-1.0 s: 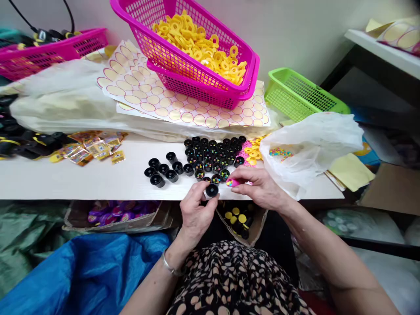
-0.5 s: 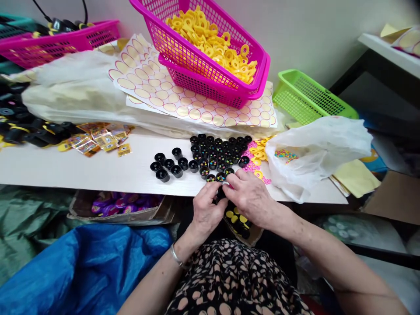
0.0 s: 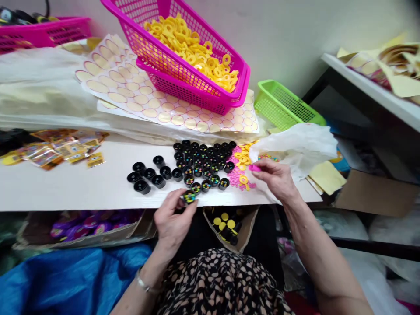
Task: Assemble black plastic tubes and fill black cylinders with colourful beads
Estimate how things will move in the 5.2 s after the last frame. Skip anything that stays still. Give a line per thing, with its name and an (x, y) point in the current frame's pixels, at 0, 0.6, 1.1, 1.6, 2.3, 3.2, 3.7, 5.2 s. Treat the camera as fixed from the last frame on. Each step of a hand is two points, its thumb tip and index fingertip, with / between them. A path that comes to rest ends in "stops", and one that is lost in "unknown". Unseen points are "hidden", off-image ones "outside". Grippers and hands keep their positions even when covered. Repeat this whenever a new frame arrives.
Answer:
small pink scoop: (254, 168) (261, 159) (271, 156) (233, 182) hidden (268, 162) (268, 164) (274, 159)
black plastic cylinder: (189, 198) (165, 188) (167, 185) stops
black plastic cylinder: (141, 186) (141, 186) (142, 184) (155, 193) (201, 204) (141, 192) hidden (144, 183)
black plastic cylinder: (177, 174) (177, 174) (177, 174) (177, 174) (177, 174) (177, 174) (177, 174) (241, 173)
left hand: (194, 199)/(188, 190) (171, 193)/(161, 186) (150, 187)/(136, 181) (165, 196)/(151, 187) (204, 206)/(206, 196) (149, 191)/(137, 186) (162, 185)/(156, 180) (249, 178)/(248, 169)
right hand: (252, 171)/(251, 168) (262, 160)/(260, 161) (268, 161)/(269, 156) (234, 189)/(232, 183) (210, 201)/(207, 204) (268, 163)/(267, 165) (265, 165)/(265, 167) (272, 166)/(272, 160)

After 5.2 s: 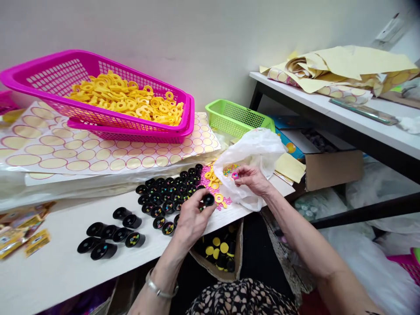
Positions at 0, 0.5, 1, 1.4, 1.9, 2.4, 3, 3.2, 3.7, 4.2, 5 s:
small pink scoop: (235, 175) (224, 198) (229, 186) (241, 170) (236, 171) (229, 172) (236, 178) (224, 186) (187, 216) (217, 192) (240, 173)
black plastic cylinder: (208, 200) (216, 203) (208, 206) (119, 199) (126, 202) (123, 205) stops
black plastic cylinder: (131, 221) (131, 221) (131, 221) (131, 221) (131, 221) (131, 221) (131, 221) (128, 226) (155, 222) (178, 227) (121, 219)
left hand: (215, 204)/(214, 194) (224, 208)/(223, 198) (218, 211)/(214, 200) (133, 202)/(128, 193) (134, 205)/(129, 199) (92, 223)/(84, 223) (129, 232)/(123, 225) (134, 227)/(131, 223) (160, 227)/(159, 216) (185, 233)/(189, 222) (129, 219)/(127, 209)
right hand: (235, 183)/(235, 176) (226, 198)/(224, 204) (229, 189)/(227, 188) (242, 172)/(240, 172) unknown

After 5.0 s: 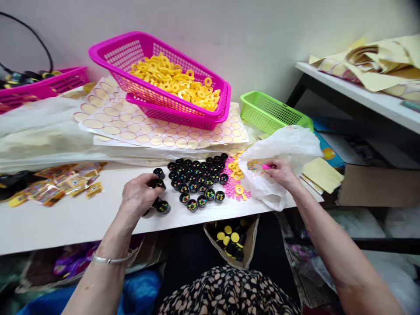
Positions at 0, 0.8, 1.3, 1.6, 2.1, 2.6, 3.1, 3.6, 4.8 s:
small pink scoop: (267, 167) (251, 163) (251, 166) (253, 163) (256, 165) (215, 189) (236, 180) (252, 174) (249, 165)
black plastic cylinder: (157, 184) (168, 187) stops
black plastic cylinder: (156, 183) (156, 183) (156, 183) (156, 183) (154, 176) (206, 193) (208, 197) (168, 178) (152, 173)
left hand: (163, 186)/(161, 178) (156, 176)/(151, 175) unknown
right hand: (265, 168)/(264, 169) (247, 169)/(248, 167) (251, 173)/(250, 173) (252, 167)/(253, 164) (255, 172)/(257, 165) (215, 192)/(211, 196) (221, 200)/(216, 203) (248, 177)/(247, 172) (248, 170)/(248, 167)

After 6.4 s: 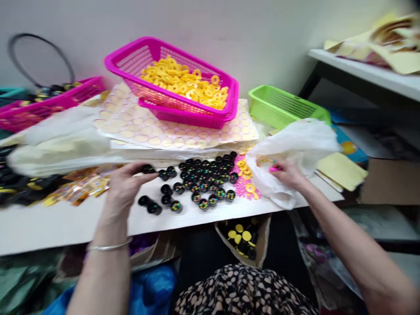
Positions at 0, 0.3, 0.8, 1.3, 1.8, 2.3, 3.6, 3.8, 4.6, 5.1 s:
small pink scoop: (275, 169) (280, 175) (294, 170) (308, 152) (297, 158) (273, 172) (280, 172) (278, 173) (254, 191) (251, 199)
white plastic bag of beads: (290, 157) (290, 157) (288, 160) (294, 149) (289, 158) (291, 157) (290, 164) stops
black plastic cylinder: (148, 169) (152, 181) stops
black plastic cylinder: (167, 200) (167, 200) (167, 200) (167, 200) (167, 200) (167, 200) (167, 200) (167, 202) (230, 199) (245, 202)
left hand: (160, 174)/(154, 165) (160, 183)/(156, 176) (234, 185)/(237, 174) (268, 181)/(271, 184) (271, 194)/(275, 195) (274, 189)/(280, 192) (163, 211)/(158, 204) (168, 207)/(162, 195) (233, 206)/(233, 195) (254, 209)/(254, 197)
right hand: (272, 171)/(271, 173) (281, 178)/(278, 180) (292, 171)/(292, 169) (307, 155)/(301, 154) (302, 162)/(293, 161) (273, 176)/(273, 179) (279, 179)/(282, 171) (278, 180)/(281, 172) (256, 200)/(253, 189) (265, 200)/(250, 203)

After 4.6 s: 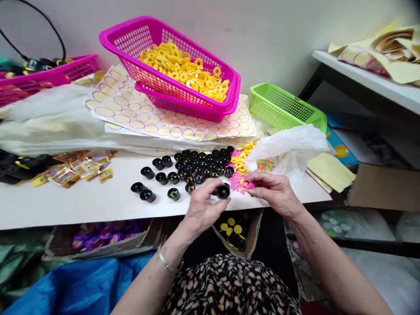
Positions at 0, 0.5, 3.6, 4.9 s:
small pink scoop: (247, 184) (244, 192) (266, 163) (260, 173)
black plastic cylinder: (223, 191) (238, 196) (162, 192) (162, 192)
black plastic cylinder: (138, 187) (138, 187) (153, 177) (205, 196)
left hand: (226, 198)/(226, 187) (246, 203)/(246, 191) (179, 184)/(168, 171) (209, 202)/(204, 189)
right hand: (248, 192)/(247, 183) (257, 194)/(243, 196) (266, 170)/(266, 163) (258, 178)/(256, 174)

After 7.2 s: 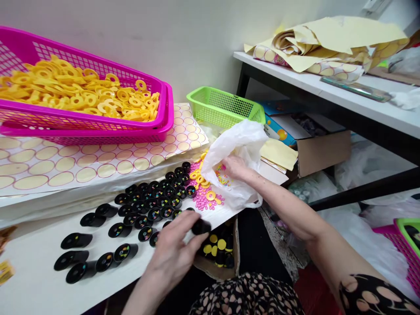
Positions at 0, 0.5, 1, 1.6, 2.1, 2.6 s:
small pink scoop: (223, 167) (222, 172) (220, 177) (216, 197) (223, 190) (239, 186)
white plastic bag of beads: (234, 163) (233, 164) (230, 168) (232, 165) (233, 170) (234, 173)
black plastic cylinder: (201, 227) (225, 206) (215, 211) (213, 201) (209, 212) (79, 250)
left hand: (201, 231)/(203, 221) (227, 213)/(231, 205) (217, 217)/(223, 209) (215, 207)/(218, 202) (210, 218)/(214, 209) (85, 251)/(87, 240)
right hand: (224, 169)/(223, 167) (216, 183)/(215, 185) (221, 185)/(217, 181) (219, 197)/(218, 202) (224, 193)/(217, 194) (239, 191)/(239, 187)

